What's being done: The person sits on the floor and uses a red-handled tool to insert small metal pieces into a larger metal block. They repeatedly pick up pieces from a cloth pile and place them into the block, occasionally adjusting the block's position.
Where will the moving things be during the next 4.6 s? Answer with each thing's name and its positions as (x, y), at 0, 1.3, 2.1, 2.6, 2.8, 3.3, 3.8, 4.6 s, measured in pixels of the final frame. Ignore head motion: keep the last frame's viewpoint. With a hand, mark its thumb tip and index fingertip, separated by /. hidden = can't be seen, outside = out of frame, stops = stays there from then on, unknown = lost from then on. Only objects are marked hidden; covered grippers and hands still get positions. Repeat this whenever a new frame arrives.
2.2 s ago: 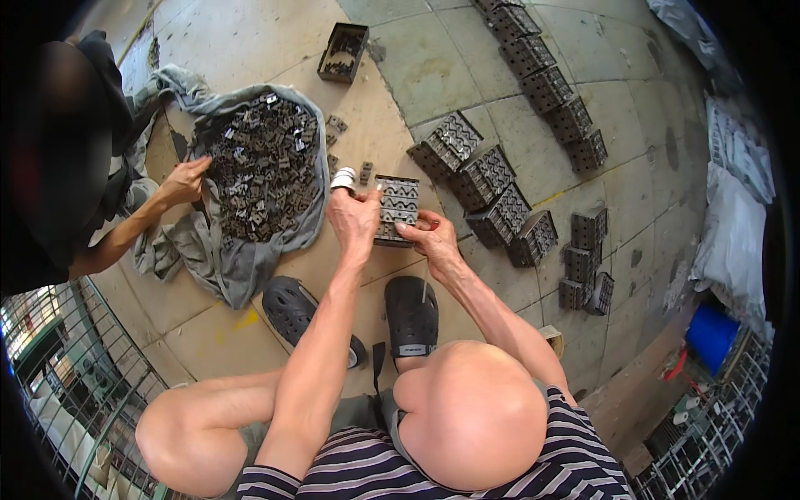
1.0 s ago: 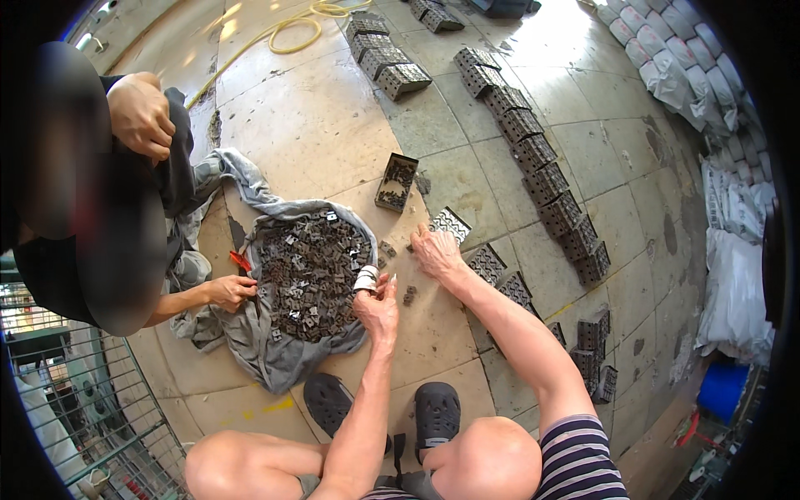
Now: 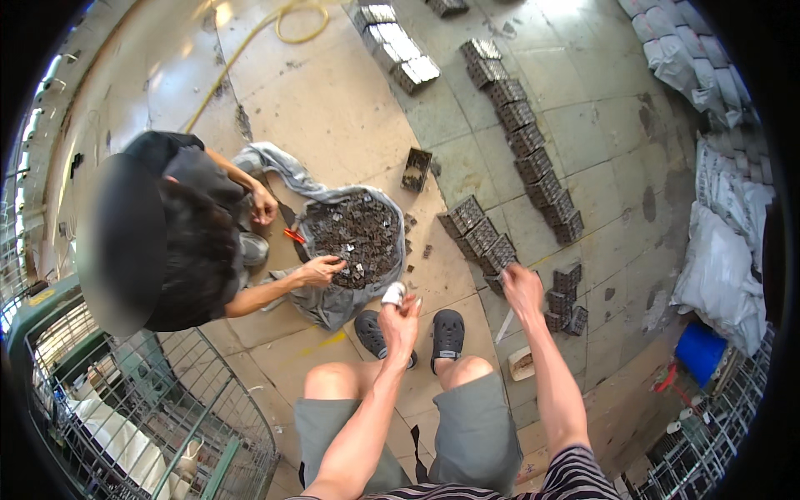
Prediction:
red T-handle wrench: (509, 315) hidden (453, 96) (378, 105) (385, 109) (404, 117) (421, 125) (434, 98)
patterned steel cam block: (418, 74) (418, 74) (418, 74) (418, 74) (418, 74) (408, 89) (401, 101) (400, 101)
left hand: (416, 302)/(404, 291) outside outside outside (375, 31)/(376, 30) (405, 81)/(422, 69) (414, 88)/(420, 87) (366, 98)/(375, 85)
right hand: (504, 273)/(509, 274) (580, 398)/(564, 410) (455, 92)/(457, 101) (385, 96)/(383, 106) (413, 99)/(420, 111) (402, 103)/(399, 115) (423, 119)/(429, 124) (434, 98)/(444, 97)

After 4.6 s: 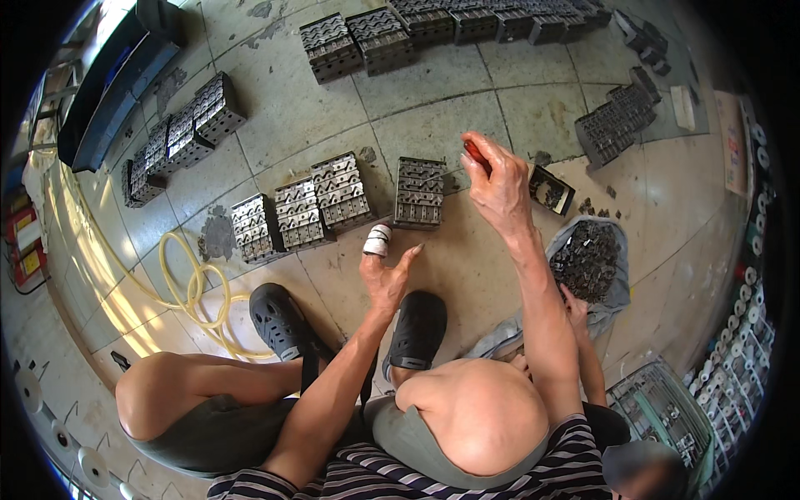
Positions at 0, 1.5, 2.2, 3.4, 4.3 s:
red T-handle wrench: (472, 155) (427, 146) hidden (439, 160) (435, 155)
patterned steel cam block: (419, 192) (422, 191) (409, 199) (418, 209) (418, 216)
left hand: (414, 246)/(387, 229) (453, 216)/(395, 181) (445, 221)/(410, 196) (429, 237)/(387, 201) (382, 194)/(376, 167)
right hand: (471, 155)/(469, 136) (438, 152)/(424, 141) (410, 185)/(412, 155) (426, 177)/(430, 174) (417, 176)/(420, 169)

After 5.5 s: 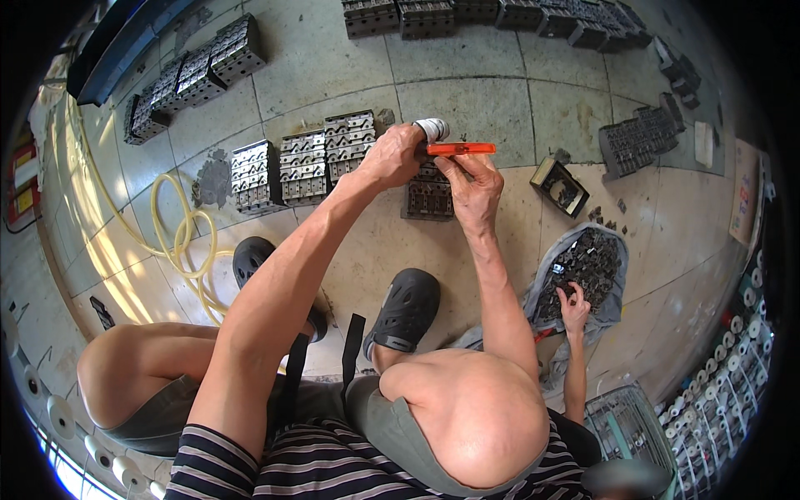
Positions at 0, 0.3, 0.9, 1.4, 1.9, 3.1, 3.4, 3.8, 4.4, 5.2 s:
red T-handle wrench: (458, 150) (460, 152) (483, 223) (498, 182) (506, 179) stops
patterned steel cam block: (429, 190) (429, 190) (429, 190) (429, 190) (433, 178) (449, 196) (442, 178) (426, 176) (426, 179) (434, 190)
small dark metal piece: hidden hidden (433, 159) (387, 211) (374, 216) (373, 217) (372, 216) (377, 198) (373, 222) (367, 222)
left hand: (422, 152)/(428, 140) (424, 157)/(427, 147) (433, 167)/(437, 143) (392, 215)/(369, 182) (377, 221)/(357, 193) (377, 223)/(358, 196) (377, 220)/(357, 194) (381, 206)/(359, 176) (369, 228)/(364, 210) (364, 227)/(358, 210)
right hand: (436, 158)/(443, 149) (443, 155)/(441, 149) (445, 194)/(447, 185) (482, 203)/(501, 195) (411, 195)/(462, 163) (486, 201)/(430, 178) (428, 194)/(451, 159) (406, 194)/(450, 162) (465, 177)/(491, 165) (463, 190)/(419, 174)

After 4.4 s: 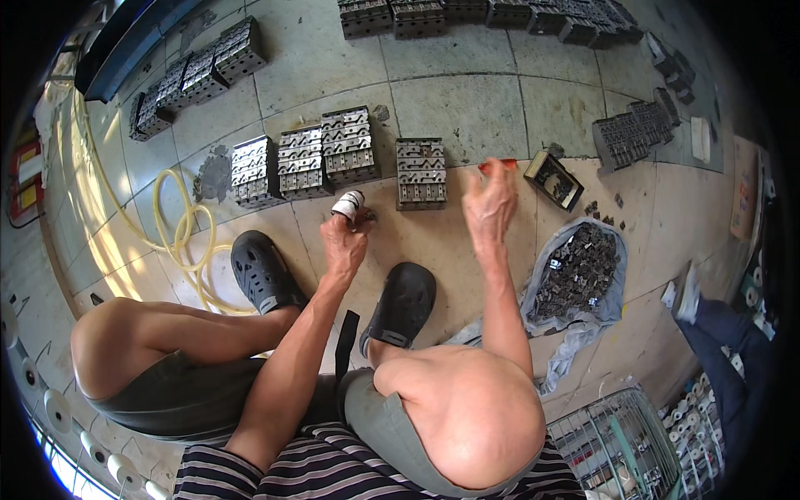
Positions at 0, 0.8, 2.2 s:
patterned steel cam block: (421, 174) (428, 183) (442, 196)
right hand: (459, 171)/(485, 160) (455, 182)/(413, 169) (468, 198)/(424, 179)

